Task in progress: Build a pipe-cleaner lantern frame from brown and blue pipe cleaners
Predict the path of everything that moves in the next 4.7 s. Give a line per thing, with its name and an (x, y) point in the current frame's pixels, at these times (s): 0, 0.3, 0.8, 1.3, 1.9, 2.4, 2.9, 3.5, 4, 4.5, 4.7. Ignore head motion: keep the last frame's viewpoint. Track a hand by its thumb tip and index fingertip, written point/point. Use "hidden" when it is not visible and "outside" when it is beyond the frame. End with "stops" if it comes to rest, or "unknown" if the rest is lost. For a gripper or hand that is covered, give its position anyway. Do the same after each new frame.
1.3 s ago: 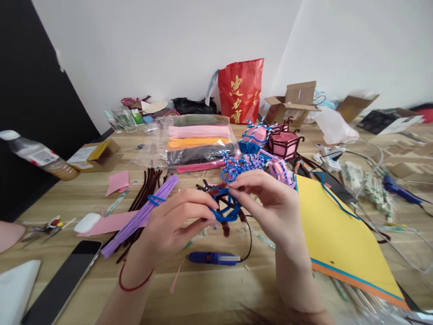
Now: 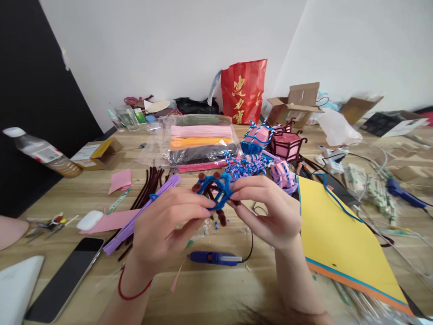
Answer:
brown and blue pipe-cleaner lantern frame: (216, 193) (213, 196) (215, 196) (218, 197) (211, 202) (205, 201) (205, 202) (206, 202) (203, 189) (207, 189) (207, 195)
left hand: (210, 214)/(212, 218) (210, 216)/(215, 224) (209, 218)/(216, 223) (214, 216)/(221, 214) (203, 195)/(205, 190) (194, 192)/(201, 195) (195, 194)/(205, 184) (196, 201)/(198, 207) unknown
right hand: (234, 202)/(228, 201) (235, 206)/(226, 200) (230, 205)/(235, 191) (234, 189)/(233, 181) (227, 197)/(221, 196) (214, 212)/(216, 206) (221, 206)/(218, 208) (223, 209)/(219, 211) (226, 209)/(221, 216) (229, 203)/(226, 211) (232, 199)/(231, 206)

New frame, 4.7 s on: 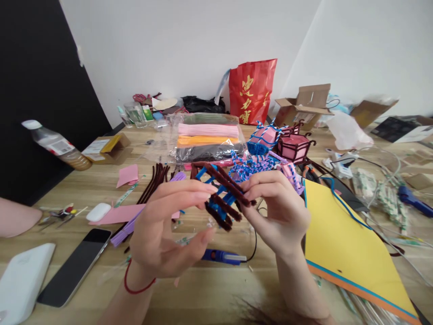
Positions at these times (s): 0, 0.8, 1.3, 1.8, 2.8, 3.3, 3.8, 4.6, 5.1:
brown and blue pipe-cleaner lantern frame: (220, 192) (221, 199) (224, 201) (215, 186) (212, 191) (200, 184) (191, 181) stops
blue hot glue gun: (218, 256) (218, 256) (218, 256) (218, 256) (218, 256) (218, 256) (218, 239) (260, 209) (257, 206)
left hand: (212, 219)/(215, 197) (221, 211)/(222, 213) (217, 203)/(223, 204) (206, 190)/(211, 189) (214, 195)/(217, 194) (199, 180)/(198, 180) (188, 181)/(185, 182) (192, 185)/(192, 187) (194, 186)/(195, 187)
right hand: (242, 197)/(242, 204) (240, 195)/(237, 201) (236, 198)/(239, 189) (230, 210)/(234, 191) (226, 198)/(225, 197) (245, 203)/(232, 190) (219, 248)/(204, 238) (265, 217)/(262, 197) (258, 214)/(262, 196)

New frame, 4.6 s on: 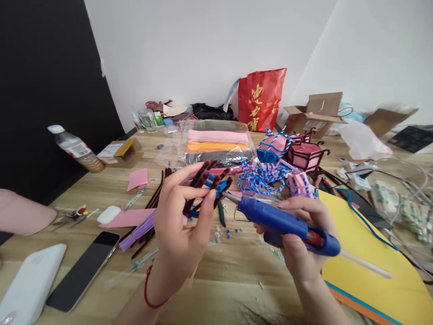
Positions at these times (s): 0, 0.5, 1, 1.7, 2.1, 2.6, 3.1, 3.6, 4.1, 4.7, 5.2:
brown and blue pipe-cleaner lantern frame: (210, 188) (211, 188) (212, 189) (210, 189) (209, 188) (211, 189) (211, 189) (212, 189) (214, 190) (217, 192) (213, 191)
blue hot glue gun: (288, 226) (285, 223) (286, 222) (285, 224) (288, 225) (293, 225) (292, 230) (294, 230) (297, 231) (310, 234) (295, 233)
left hand: (208, 194)/(210, 196) (210, 195)/(212, 197) (210, 196)/(212, 198) (210, 195)/(210, 195) (210, 194)/(211, 193) (210, 194)/(212, 194) (210, 193)/(213, 194) (210, 193)/(212, 193) (213, 195)/(216, 195) (218, 197)/(219, 196) (213, 195)/(214, 196)
right hand: (286, 232)/(280, 210) (280, 228)/(281, 209) (278, 229)/(282, 210) (268, 233)/(282, 211) (272, 234)/(284, 212) (273, 231)/(289, 212) (272, 239)/(284, 214) (272, 234)/(287, 213) (277, 238)/(291, 216) (289, 244)/(304, 217) (275, 238)/(282, 218)

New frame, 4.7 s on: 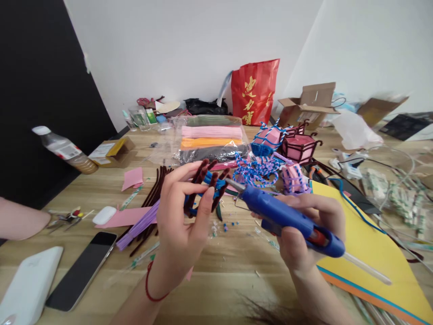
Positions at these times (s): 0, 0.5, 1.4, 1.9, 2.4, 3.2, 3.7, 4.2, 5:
brown and blue pipe-cleaner lantern frame: (207, 187) (202, 186) (207, 187) (192, 182) (175, 176) (203, 191) (227, 208) (234, 216) (239, 214)
blue hot glue gun: (291, 222) (276, 222) (279, 221) (280, 220) (225, 235) (226, 259) stops
left hand: (208, 191)/(208, 190) (203, 190)/(202, 190) (207, 191)/(206, 191) (192, 183)/(191, 184) (175, 177)/(174, 175) (199, 191)/(200, 190) (220, 208)/(226, 211) (232, 213)/(237, 218) (231, 210)/(238, 215)
right hand: (276, 233)/(291, 206) (263, 229)/(270, 208) unknown

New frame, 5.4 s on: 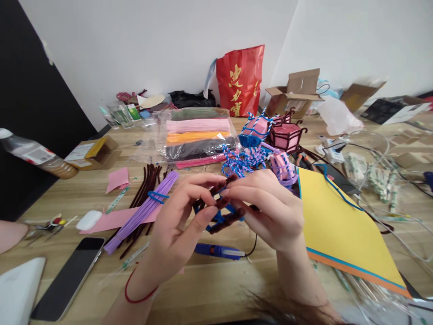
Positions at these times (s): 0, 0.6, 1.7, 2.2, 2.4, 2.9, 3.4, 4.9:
brown and blue pipe-cleaner lantern frame: (219, 209) (218, 210) (212, 190) (209, 190) (213, 189) (216, 208) (217, 220) (210, 212)
left hand: (214, 207)/(218, 209) (213, 207)/(217, 210) (207, 206)/(216, 199) (209, 207)/(219, 200) (212, 206)/(219, 196) (209, 213)/(213, 181) (213, 217)/(216, 208) (189, 188)/(188, 185)
right hand: (231, 199)/(222, 201) (232, 198)/(224, 202) (219, 205)/(216, 200) (215, 203)/(216, 202) (220, 197)/(220, 200) (228, 211)/(232, 210) (224, 225)/(224, 219) (248, 197)/(243, 198)

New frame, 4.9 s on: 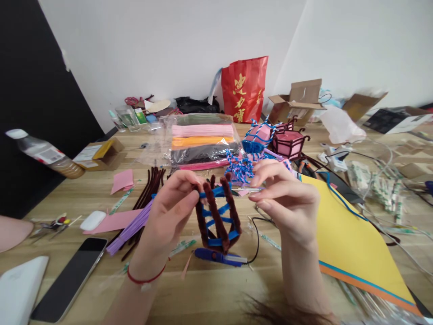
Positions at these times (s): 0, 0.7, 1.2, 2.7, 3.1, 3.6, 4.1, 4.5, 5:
brown and blue pipe-cleaner lantern frame: (218, 215) (206, 187) (209, 197) (217, 183) (223, 186) (230, 191) (225, 184) (229, 190) (228, 191)
left hand: (200, 191)/(197, 188) (201, 190)/(201, 181) (195, 189)/(191, 181) (202, 196)/(187, 197) (215, 205)/(202, 203) (218, 207)/(211, 206) (211, 206)/(204, 204) (213, 204)/(204, 204) (207, 196)/(196, 196)
right hand: (255, 202)/(250, 202) (261, 172)/(257, 168) (259, 172)/(246, 172) (230, 198)/(224, 165) (232, 193)/(231, 186) (266, 176)/(259, 187) (277, 159)/(272, 155) (290, 159)/(277, 155) (229, 211)/(230, 199)

